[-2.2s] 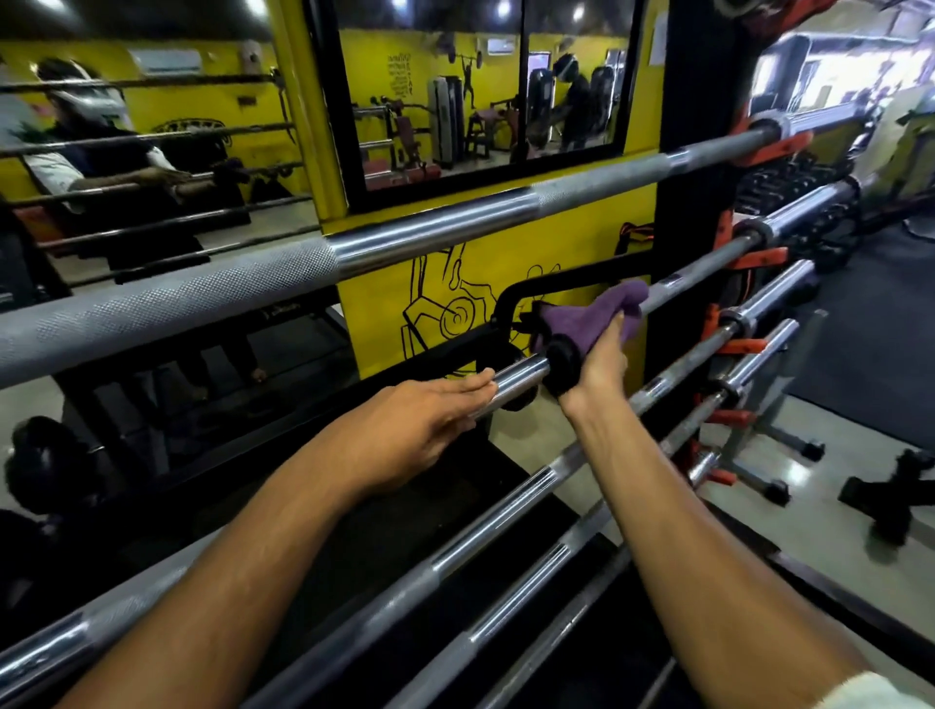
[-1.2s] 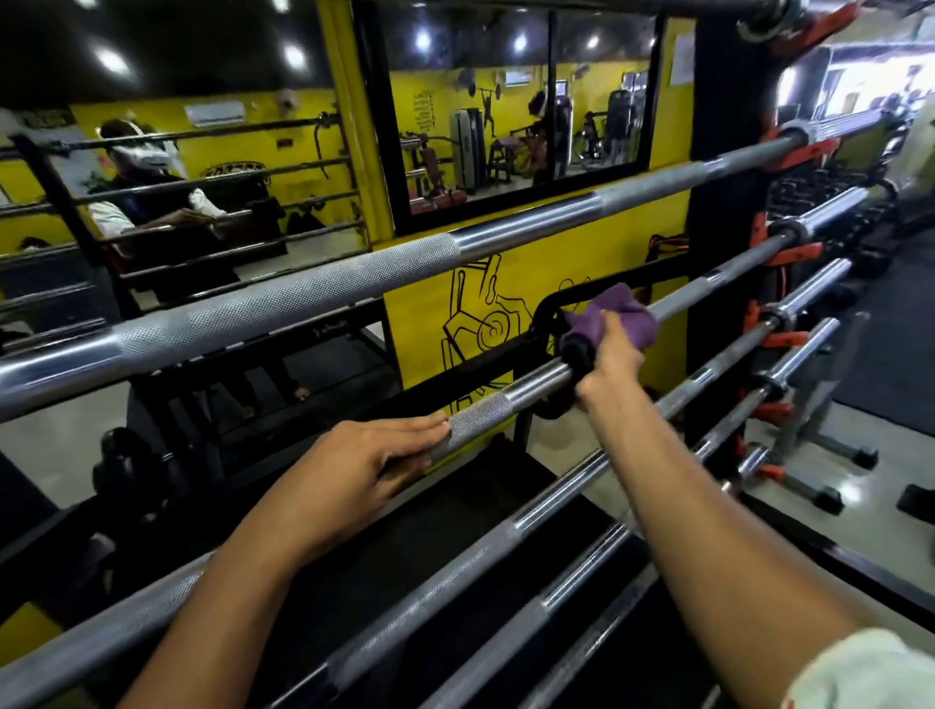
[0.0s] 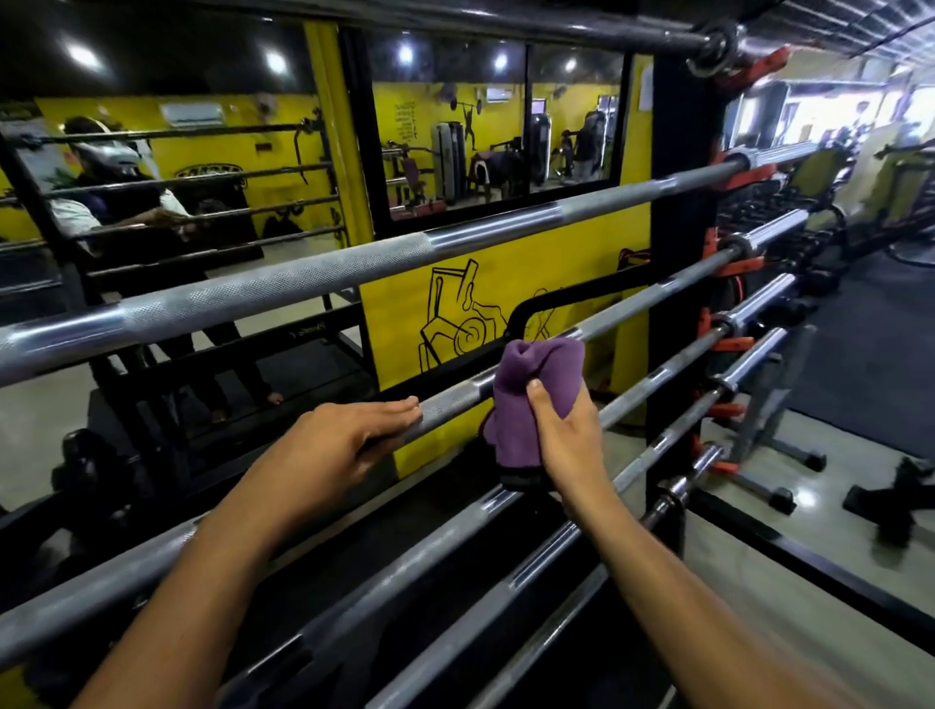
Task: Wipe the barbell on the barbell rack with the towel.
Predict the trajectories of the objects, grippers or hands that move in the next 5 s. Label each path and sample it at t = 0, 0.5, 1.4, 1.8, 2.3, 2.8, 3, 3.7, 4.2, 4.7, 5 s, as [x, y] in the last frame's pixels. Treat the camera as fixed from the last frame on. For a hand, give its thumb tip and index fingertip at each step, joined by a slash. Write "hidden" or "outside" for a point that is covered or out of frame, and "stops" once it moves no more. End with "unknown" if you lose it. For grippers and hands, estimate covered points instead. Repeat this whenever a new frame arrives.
purple towel: [529, 398] [435, 371] [267, 463] [414, 391] [310, 509] [487, 475] [473, 478] [459, 377] [365, 428] [323, 448] [427, 394]
left hand: [401, 441]/[426, 403] [244, 524]/[270, 474] [168, 574]/[187, 520] [170, 573]/[188, 512] [179, 570]/[190, 517] [171, 577]/[189, 513] [174, 576]/[188, 515] [156, 584]/[195, 503] [156, 578]/[196, 502] [168, 578]/[211, 491] [144, 576]/[205, 501]
right hand: [528, 376]/[536, 367] [426, 377]/[452, 379] [257, 492]/[300, 447] [400, 398]/[425, 382] [304, 574]/[313, 498] [529, 455]/[490, 436] [525, 456]/[484, 441] [491, 376]/[463, 369] [410, 403]/[403, 410] [355, 434]/[358, 440] [450, 387]/[437, 391]

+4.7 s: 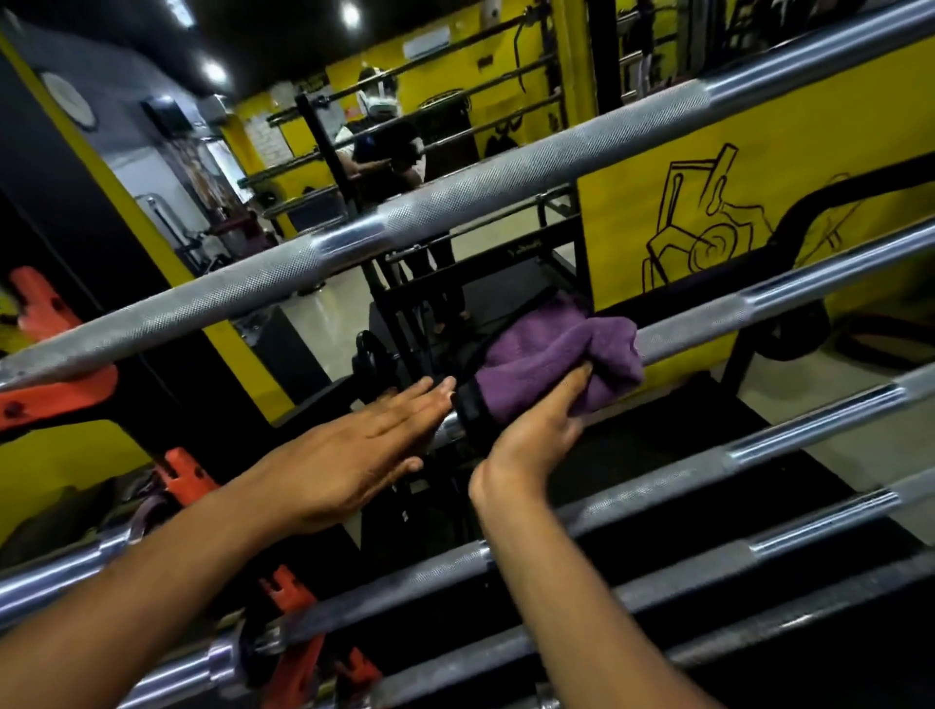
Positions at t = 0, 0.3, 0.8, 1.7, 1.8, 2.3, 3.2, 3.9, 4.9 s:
purple towel: [548, 363] [671, 311] [557, 403] outside outside outside hidden outside outside
left hand: [422, 455]/[451, 389] [407, 449]/[447, 397] [403, 453]/[441, 395] outside outside outside unknown
right hand: [585, 350]/[583, 358] [707, 304]/[684, 309] [571, 376]/[548, 411] outside outside outside unknown

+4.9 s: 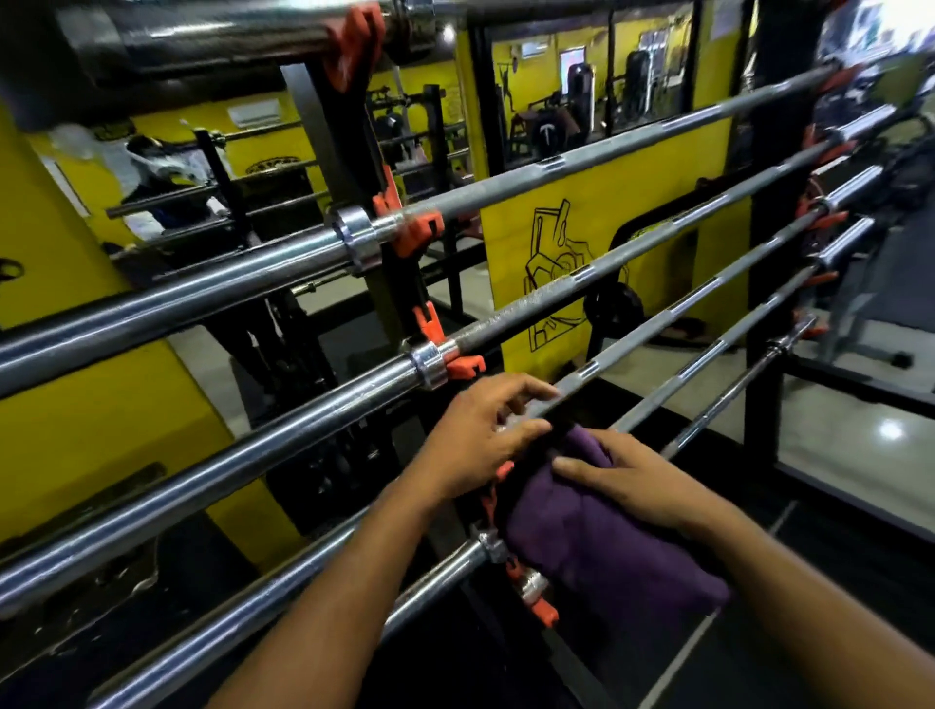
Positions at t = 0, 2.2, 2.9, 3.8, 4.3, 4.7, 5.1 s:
purple towel: [599, 534] [551, 344] [515, 324] [484, 328] [524, 305] [494, 361] [565, 341]
left hand: [537, 417]/[548, 389] [434, 341]/[452, 314] [419, 365]/[424, 324] [417, 371]/[426, 328] stops
right hand: [562, 461]/[549, 448] [581, 287]/[562, 306] [452, 334]/[455, 326] [460, 320]/[465, 321] [506, 281]/[525, 299] [512, 334]/[497, 330] [615, 315]/[587, 309]

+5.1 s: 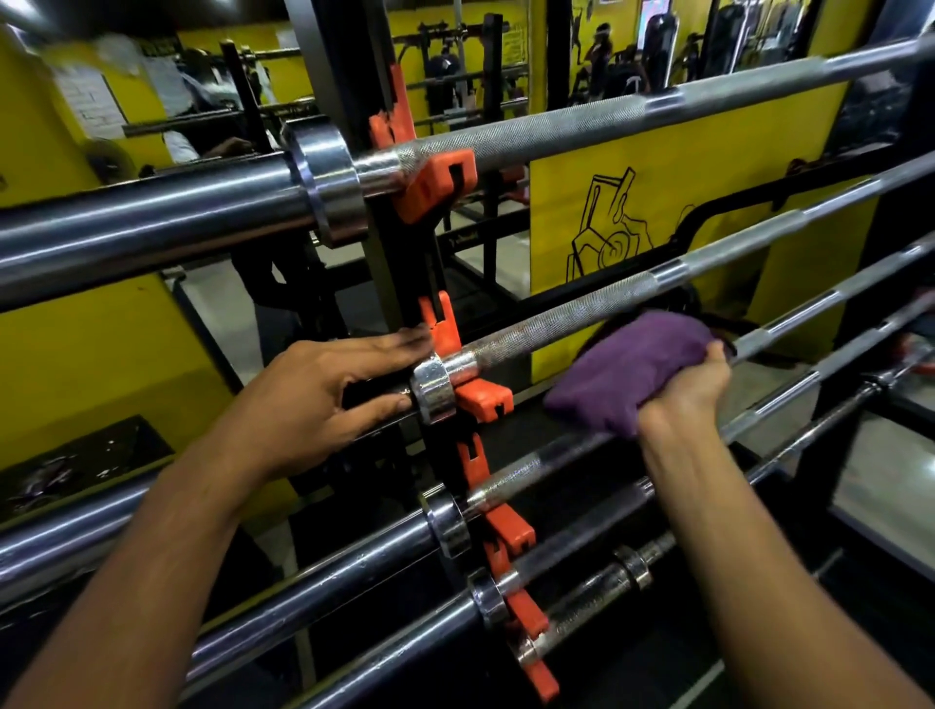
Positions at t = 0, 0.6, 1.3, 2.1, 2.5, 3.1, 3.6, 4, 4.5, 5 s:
purple towel: [631, 368] [575, 339] [605, 338] [473, 340] [542, 359] [526, 375] [471, 349] [451, 387] [430, 404] [364, 373]
left hand: [405, 403]/[429, 335] [403, 404]/[428, 337] [406, 401]/[428, 331] [404, 397]/[422, 338] [404, 397]/[428, 332] [403, 394]/[422, 318] [328, 446]/[340, 393] [313, 450]/[346, 390] [317, 459]/[345, 369] [315, 454]/[351, 377]
right hand: [713, 342]/[673, 329] [643, 300]/[604, 289] [666, 297]/[628, 296] [451, 354]/[456, 339] [483, 329]/[501, 328] [461, 310]/[484, 326] [335, 369]/[371, 351] [363, 430]/[373, 365] [354, 446]/[368, 444] [336, 311]/[344, 269]

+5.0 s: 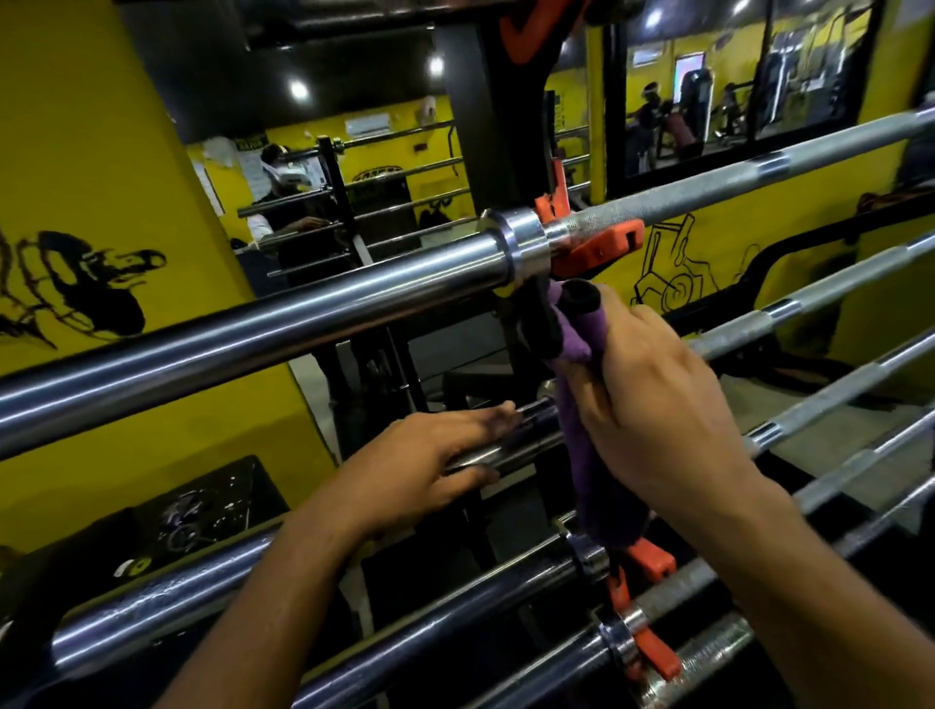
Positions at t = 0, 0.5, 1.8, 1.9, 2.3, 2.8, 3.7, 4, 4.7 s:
purple towel: [581, 395] [585, 520] [529, 490] [530, 501] [607, 519] [562, 407] [536, 426] [521, 449] [448, 474]
left hand: [496, 472]/[524, 405] [496, 466]/[520, 401] [491, 459]/[510, 401] [493, 458]/[509, 400] [483, 441]/[498, 398] [367, 533]/[393, 448] [372, 541]/[387, 456] [369, 547]/[396, 468] [189, 608]/[236, 522]
right hand: [562, 346]/[560, 315] [592, 505]/[586, 479] [587, 440]/[553, 417] [597, 456]/[562, 435] [636, 469]/[633, 431] [447, 403]/[488, 410] [435, 410]/[471, 410] [447, 411]/[478, 421] [325, 458]/[368, 452]

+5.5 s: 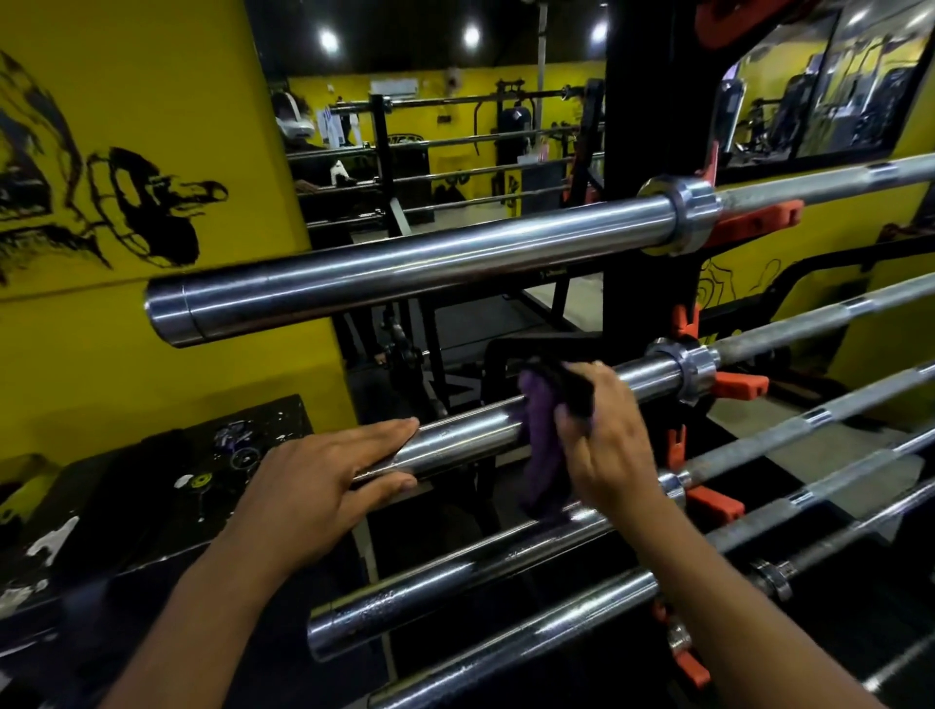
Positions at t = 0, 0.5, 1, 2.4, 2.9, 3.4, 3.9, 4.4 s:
purple towel: [551, 431] [558, 499] [614, 567] hidden hidden [622, 410] [624, 467] [526, 439]
left hand: [410, 471]/[421, 414] [417, 478]/[426, 403] [572, 530]/[569, 494] [497, 458]/[530, 391] [477, 464]/[523, 401] [485, 467]/[531, 400] [442, 477]/[487, 408] [307, 520]/[350, 451]
right hand: [561, 389]/[555, 383] [562, 454]/[530, 457] [630, 475]/[609, 472] unknown

